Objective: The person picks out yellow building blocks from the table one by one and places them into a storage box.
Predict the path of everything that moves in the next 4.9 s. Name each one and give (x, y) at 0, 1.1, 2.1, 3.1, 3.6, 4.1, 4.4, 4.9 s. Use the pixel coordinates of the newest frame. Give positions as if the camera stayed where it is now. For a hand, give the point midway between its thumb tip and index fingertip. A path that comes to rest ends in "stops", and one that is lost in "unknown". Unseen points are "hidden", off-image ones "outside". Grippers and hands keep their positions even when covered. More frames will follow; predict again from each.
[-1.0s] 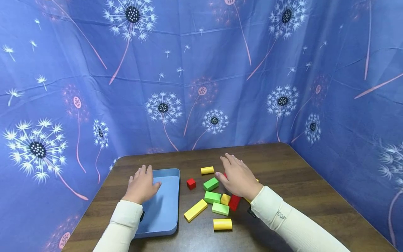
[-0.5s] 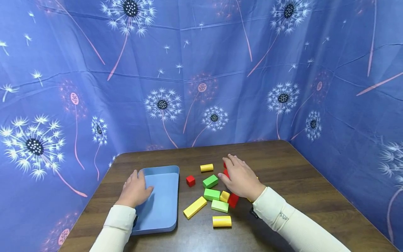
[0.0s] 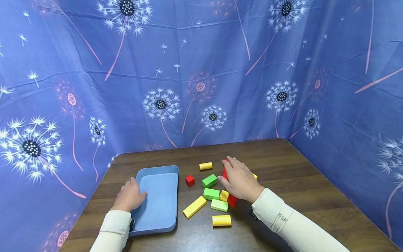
long flat yellow block: (195, 206) (195, 206) (195, 206) (194, 207) (194, 209) (195, 209) (196, 203) (191, 192)
right hand: (225, 171) (216, 185) (202, 202) (202, 209) (201, 211) (201, 211) (202, 205) (195, 195)

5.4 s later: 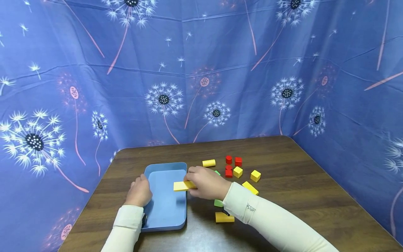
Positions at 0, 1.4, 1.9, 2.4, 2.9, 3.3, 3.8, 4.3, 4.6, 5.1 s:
long flat yellow block: (186, 185) (170, 194) (171, 196) (172, 200) (172, 202) (172, 204) stops
right hand: (190, 189) (176, 197) (176, 198) (176, 202) (176, 204) (176, 207) stops

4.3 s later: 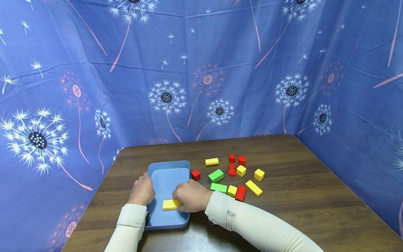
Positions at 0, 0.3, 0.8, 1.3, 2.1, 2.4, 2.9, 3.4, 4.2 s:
right hand: (179, 209) (178, 208) (178, 207) (183, 203) (198, 198) (202, 196) (212, 194) (222, 191) (232, 191)

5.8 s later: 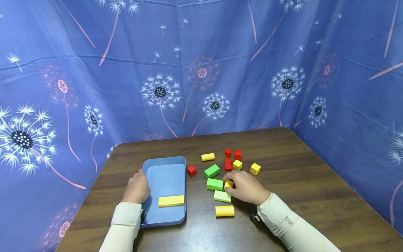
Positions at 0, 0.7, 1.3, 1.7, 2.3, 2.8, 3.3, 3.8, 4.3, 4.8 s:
yellow cube block: (229, 185) (228, 185) (226, 182) (214, 182) (199, 186) (191, 189) (182, 192) (176, 196) (174, 203) (174, 207)
right hand: (228, 188) (228, 187) (225, 185) (213, 186) (198, 190) (190, 192) (181, 195) (174, 200) (172, 205) (172, 209)

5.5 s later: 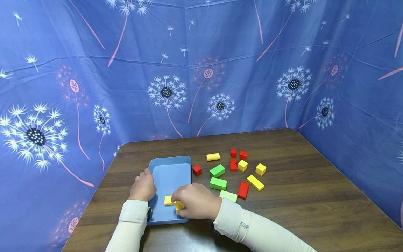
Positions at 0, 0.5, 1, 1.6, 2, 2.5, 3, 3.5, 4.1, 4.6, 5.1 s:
right hand: (178, 210) (178, 211) (178, 212) (178, 212) (179, 212) (179, 212) (181, 210) (192, 190) (209, 172) (216, 163) (222, 157)

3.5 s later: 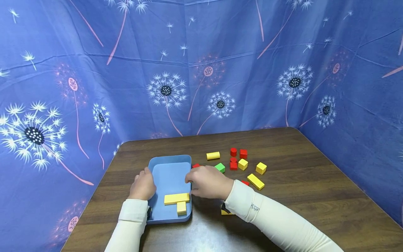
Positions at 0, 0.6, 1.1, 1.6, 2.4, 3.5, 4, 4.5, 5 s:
yellow cylinder block: (213, 155) (213, 155) (213, 155) (213, 155) (213, 155) (212, 150) (204, 149) (194, 154) (187, 160)
right hand: (192, 189) (209, 171) (216, 162) (222, 156) (220, 156) (220, 152) (213, 151) (201, 156) (194, 162)

